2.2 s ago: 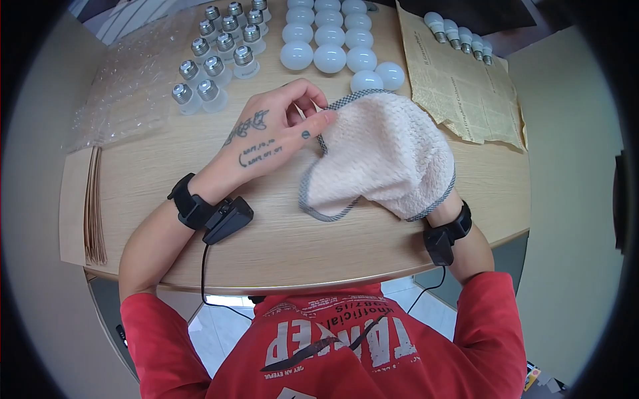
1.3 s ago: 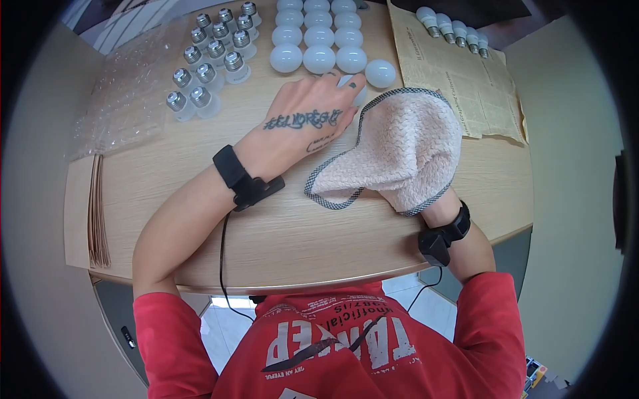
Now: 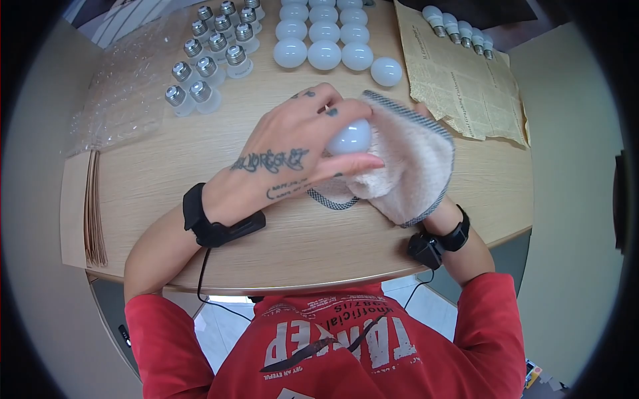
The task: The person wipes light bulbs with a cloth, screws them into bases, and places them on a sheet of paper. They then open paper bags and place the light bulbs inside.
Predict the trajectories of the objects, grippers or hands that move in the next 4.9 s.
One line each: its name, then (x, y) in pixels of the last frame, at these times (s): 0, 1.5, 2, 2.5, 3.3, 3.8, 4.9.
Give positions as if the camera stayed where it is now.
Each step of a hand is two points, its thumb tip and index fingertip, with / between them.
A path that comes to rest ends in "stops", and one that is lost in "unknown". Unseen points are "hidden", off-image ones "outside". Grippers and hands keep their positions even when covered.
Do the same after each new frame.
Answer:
pink cloth with checkered trim: (404, 162) (370, 173) (373, 173) (372, 173) (372, 173) (359, 174) (342, 182)
white bulb globe: (349, 139) (365, 134) (369, 131) (368, 132) (367, 127) (366, 124) (355, 117)
left hand: (363, 166)/(358, 111) (367, 159)/(356, 135) (358, 161)/(357, 143) (352, 167)/(354, 154) (351, 173)/(353, 163) (348, 155)/(352, 144) (352, 129)/(348, 127)
right hand: (386, 135)/(364, 104) (378, 122)/(347, 131) (366, 125)/(353, 118) (362, 126)/(354, 124) (363, 135)/(354, 128) (357, 134)/(341, 128) (370, 150)/(406, 84)

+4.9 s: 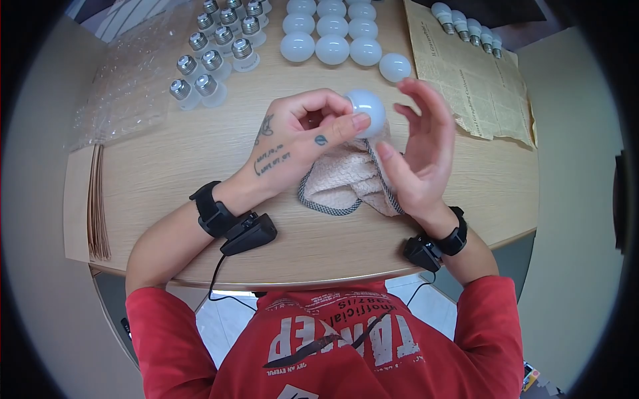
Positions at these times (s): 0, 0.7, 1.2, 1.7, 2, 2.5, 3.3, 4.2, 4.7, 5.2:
white bulb globe: (363, 113) (361, 127) (369, 130) (373, 135) (377, 136) (386, 131) (391, 132) (383, 144) (383, 141) (391, 119)
white bulb base with metal screw cap: (209, 89) (209, 89) (209, 89) (215, 95) (222, 96) (349, 109) (358, 120) (355, 135) (355, 132) (360, 122)
left hand: (360, 125)/(356, 123) (332, 88)/(306, 81) (220, 78)/(195, 58) (216, 89)/(198, 73) (225, 87)/(208, 71) (332, 109)/(323, 95) (354, 114)/(359, 117) (350, 120)/(351, 133) (348, 116)/(354, 132) (346, 113)/(357, 123)
right hand: (378, 147)/(416, 80) (348, 153)/(357, 104) (354, 151)/(361, 109) (357, 154)/(366, 114) (359, 155)/(370, 115) (363, 149)/(379, 109) (365, 154)/(385, 99) (345, 158)/(362, 119) (345, 151)/(368, 116) (358, 135)/(385, 98)

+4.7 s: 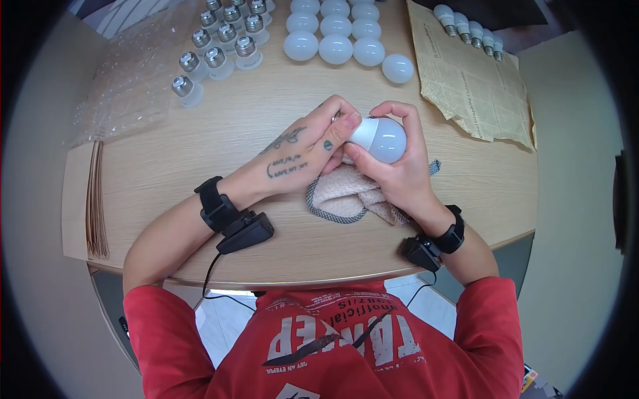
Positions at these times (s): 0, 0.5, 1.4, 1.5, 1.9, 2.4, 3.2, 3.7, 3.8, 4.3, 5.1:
pink cloth with checkered trim: (352, 188) (352, 188) (375, 177) (379, 176) (380, 173) (386, 164) (383, 164) (374, 173) (373, 175) (364, 178) (360, 181)
white bulb globe: (388, 141) (397, 119) (454, 78) (508, 61) (529, 59) (511, 51) (505, 46) stops
white bulb base with metal screw cap: (361, 131) (367, 121) (452, 109) (494, 92) (525, 69) (512, 61) (506, 57) stops
left hand: (352, 116)/(357, 131) (351, 113)/(360, 123) (361, 135)/(364, 115) (362, 136)/(364, 117) (358, 142)/(364, 121) (355, 148)/(361, 124) (355, 151)/(359, 127) (356, 138)/(362, 128) (356, 135)/(360, 128) (331, 103)/(335, 99) (313, 84)/(309, 80)
right hand: (348, 151)/(372, 115) (362, 135)/(389, 99) (411, 105)/(408, 90) (450, 86)/(437, 75) (521, 66)/(511, 70) (509, 60)/(511, 70) (518, 56)/(520, 60) (506, 20)/(503, 11) (479, 21)/(473, 12) (395, 75)/(410, 48) (375, 157)/(396, 154)

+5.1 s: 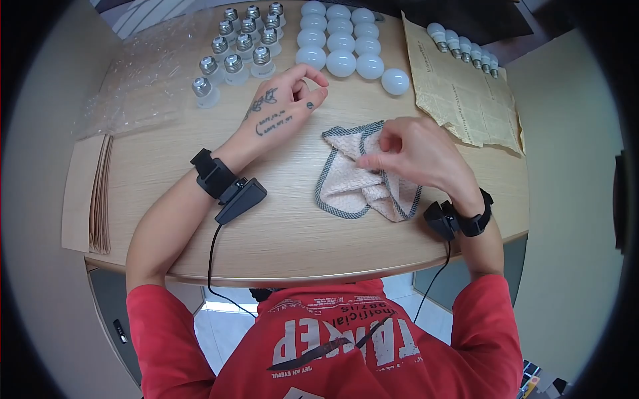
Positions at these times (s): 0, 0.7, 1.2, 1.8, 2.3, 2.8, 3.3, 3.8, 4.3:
pink cloth with checkered trim: (365, 178) (407, 133) (461, 130) (423, 125) (412, 124) (394, 146) (351, 154) (346, 150) (347, 159)
white bulb globe: (395, 82) (395, 82) (395, 82) (395, 82) (388, 85) (378, 89) (352, 92) (342, 107) (346, 98)
left hand: (324, 92)/(320, 89) (329, 98)/(323, 99) (334, 100)/(326, 103) (334, 101)/(328, 103) (334, 102)/(326, 103) (334, 91)/(338, 99) (344, 107)/(345, 102) (341, 104)/(345, 104) (344, 112)/(351, 113)
right hand: (378, 156)/(396, 154) (470, 99)/(459, 99) (530, 105)/(515, 100) (422, 61)/(428, 62) (382, 86)/(398, 72) (378, 78)/(371, 83) (371, 75)/(344, 84) (361, 102)/(340, 80) (355, 93)/(345, 79)

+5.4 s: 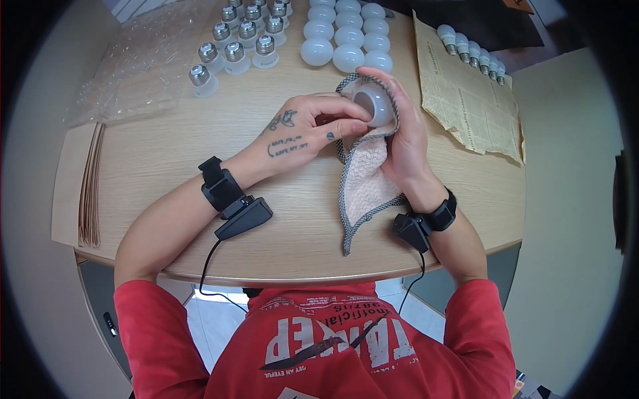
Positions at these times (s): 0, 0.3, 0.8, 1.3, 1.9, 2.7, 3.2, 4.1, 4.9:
pink cloth with checkered trim: (367, 165) (365, 170) (366, 171) (368, 170) (367, 168) (366, 164) (374, 172) (371, 183) (371, 183)
white bulb globe: (372, 106) hidden hidden hidden (368, 106) (368, 89) (362, 96) (355, 93) (375, 105)
left hand: (360, 128)/(367, 123) (362, 140)/(365, 135) (362, 150)/(359, 143) (368, 149)/(368, 138) (370, 137)/(372, 116) (355, 131)/(357, 120) (363, 122)/(359, 114) (356, 104)/(353, 109) (297, 40)/(282, 35)
right hand: (391, 81)/(363, 73) (364, 101)/(359, 94) (363, 105)/(355, 97) (362, 103)/(357, 98) (373, 90)/(365, 83) (356, 97)/(364, 68) (375, 88)/(359, 104) (348, 118)/(358, 71) (354, 116)/(365, 90)

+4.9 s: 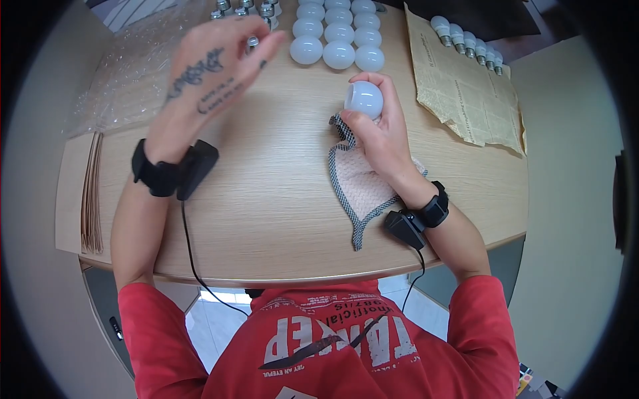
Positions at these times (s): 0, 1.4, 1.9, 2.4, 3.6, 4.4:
white bulb base with metal screw cap: hidden (306, 99) (343, 92) (343, 97) (342, 103) (333, 101)
left hand: (281, 40)/(266, 36) (295, 90)/(286, 86) (331, 76)/(328, 81) (334, 84)/(338, 96) (338, 88)/(334, 107) (324, 86)/(329, 101)
right hand: (344, 113)/(355, 86) (357, 90)/(353, 87) (382, 85)/(358, 81) (380, 89)/(361, 74) (328, 121)/(359, 80) (324, 121)/(352, 81)

